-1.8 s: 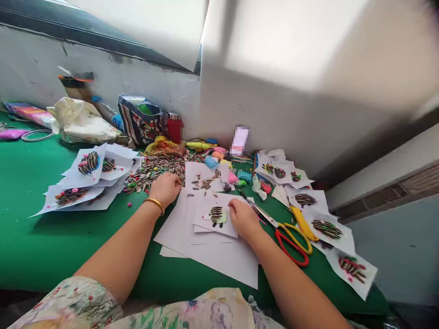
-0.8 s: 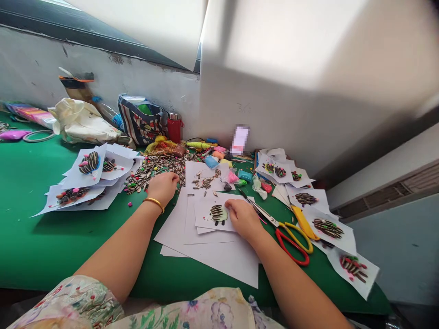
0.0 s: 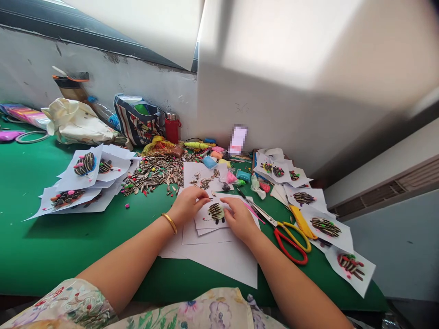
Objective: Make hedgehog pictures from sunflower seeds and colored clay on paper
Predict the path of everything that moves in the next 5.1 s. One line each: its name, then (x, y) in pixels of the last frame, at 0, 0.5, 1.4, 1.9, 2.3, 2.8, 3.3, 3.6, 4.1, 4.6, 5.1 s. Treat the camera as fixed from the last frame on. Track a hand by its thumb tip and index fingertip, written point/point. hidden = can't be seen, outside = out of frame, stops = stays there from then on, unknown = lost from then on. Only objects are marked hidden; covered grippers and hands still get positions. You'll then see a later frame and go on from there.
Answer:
striped sunflower seed: (211, 198) (224, 206) (220, 211) (220, 211) (219, 211) hidden hidden hidden hidden hidden hidden
striped sunflower seed: hidden hidden hidden hidden hidden hidden hidden hidden (206, 192) (220, 207) (222, 211)
left hand: (209, 199)/(208, 200) (212, 226)/(217, 198) (208, 226)/(216, 196) (208, 227)/(216, 197) (206, 201)/(209, 189) (180, 179)/(180, 178) (181, 175)/(181, 176) (182, 181)/(185, 179) (204, 193)/(204, 192) (217, 209)/(218, 211) (209, 199)/(209, 202)
right hand: (227, 210)/(219, 200) (228, 206)/(226, 207) (224, 212)/(221, 214) (223, 213)/(221, 215) (231, 209)/(226, 208) (229, 210)/(223, 207) (231, 209)/(225, 208) (231, 208)/(225, 205) (227, 207)/(223, 206) (224, 208)/(221, 209) (227, 213)/(220, 209)

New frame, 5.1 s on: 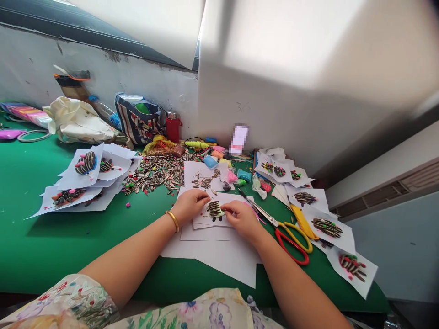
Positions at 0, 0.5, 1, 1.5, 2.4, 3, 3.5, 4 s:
striped sunflower seed: (222, 211) (220, 214) (219, 213) (218, 213) (219, 209) (223, 202) (221, 202) (220, 203)
left hand: (210, 199)/(210, 201) (209, 200)/(209, 202) (209, 200)/(209, 202) (209, 201)/(209, 203) (222, 213)/(219, 209) (211, 203)/(218, 190) (208, 205)/(220, 194) (209, 205)/(221, 194)
right hand: (227, 212)/(220, 209) (226, 215)/(221, 216) (224, 214)/(220, 217) (222, 214)/(219, 216) (220, 212)/(220, 213) (230, 203)/(228, 206) (227, 203)/(224, 206) (225, 203)/(223, 205)

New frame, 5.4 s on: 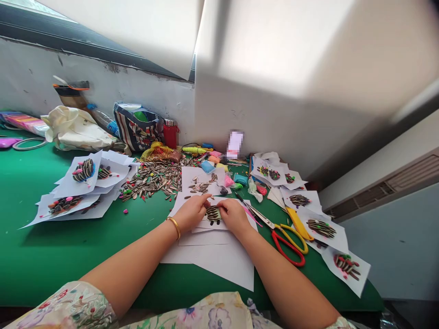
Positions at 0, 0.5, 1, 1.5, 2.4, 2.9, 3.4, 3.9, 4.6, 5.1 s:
left hand: (203, 206)/(213, 197) (203, 206)/(213, 197) (190, 192)/(191, 190) (192, 196)/(194, 196) (206, 188)/(207, 190) (203, 200)/(213, 199) (205, 204)/(214, 203) (204, 205)/(214, 203) (204, 205)/(213, 201) (216, 203)/(215, 204)

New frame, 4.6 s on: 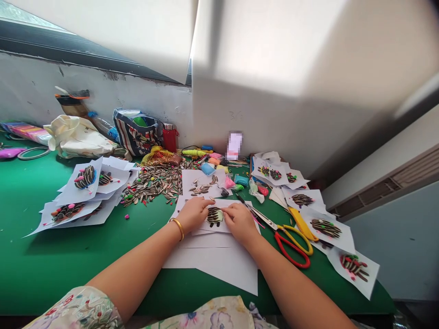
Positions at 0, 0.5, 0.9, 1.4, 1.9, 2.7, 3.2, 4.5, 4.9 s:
left hand: (205, 207)/(214, 203) (217, 206)/(216, 206) (216, 206)/(217, 210) (204, 208)/(215, 201) (205, 209)/(216, 202) (205, 209)/(216, 205) (205, 208)/(215, 204) (204, 187)/(204, 190) (209, 198)/(211, 199)

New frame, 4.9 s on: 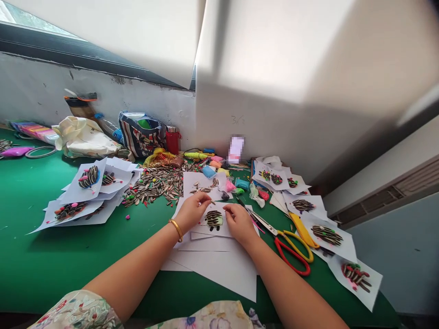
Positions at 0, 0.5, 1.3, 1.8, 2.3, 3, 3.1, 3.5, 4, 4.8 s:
striped sunflower seed: (213, 203) (221, 212) (221, 217) (219, 217) (219, 217) hidden hidden hidden hidden hidden
striped sunflower seed: hidden hidden hidden hidden hidden hidden hidden hidden (198, 190) (223, 219)
left hand: (210, 201)/(211, 202) (218, 213)/(220, 212) (205, 210)/(216, 204) (205, 211)/(216, 205) (204, 212)/(215, 205) (203, 195)/(199, 195) (203, 194)/(199, 194) (204, 191)/(202, 193) (197, 194)/(196, 196) (206, 205)/(215, 204)
right hand: (228, 212)/(223, 210) (225, 213)/(223, 215) (226, 217)/(224, 220) (225, 218)/(223, 221) (225, 218)/(223, 221) (229, 215)/(225, 212) (228, 216)/(224, 211) (227, 214)/(220, 212) (228, 213)/(222, 210) (228, 218)/(228, 222)

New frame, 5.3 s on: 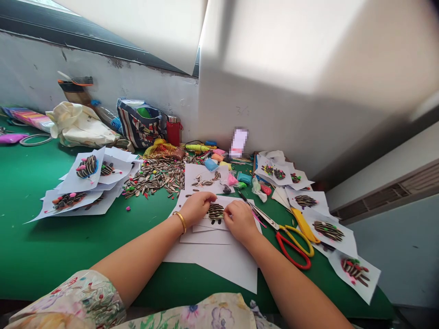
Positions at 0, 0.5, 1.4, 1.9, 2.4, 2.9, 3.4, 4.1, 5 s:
striped sunflower seed: hidden hidden hidden hidden hidden (222, 197) (228, 206) (224, 215) (222, 215)
left hand: (207, 202)/(216, 201) (207, 203)/(216, 203) (204, 193)/(206, 190) (201, 188)/(201, 189) (211, 184)/(210, 183) (218, 198)/(221, 199) (213, 197)/(217, 195) (209, 197)/(212, 197) (209, 198)/(212, 198)
right hand: (227, 212)/(226, 216) (225, 211)/(225, 215) (233, 208)/(225, 203) (232, 208)/(225, 204) (231, 208)/(225, 205) (227, 206)/(224, 202) (232, 206)/(228, 205) (228, 215)/(225, 217) (226, 215)/(224, 217)

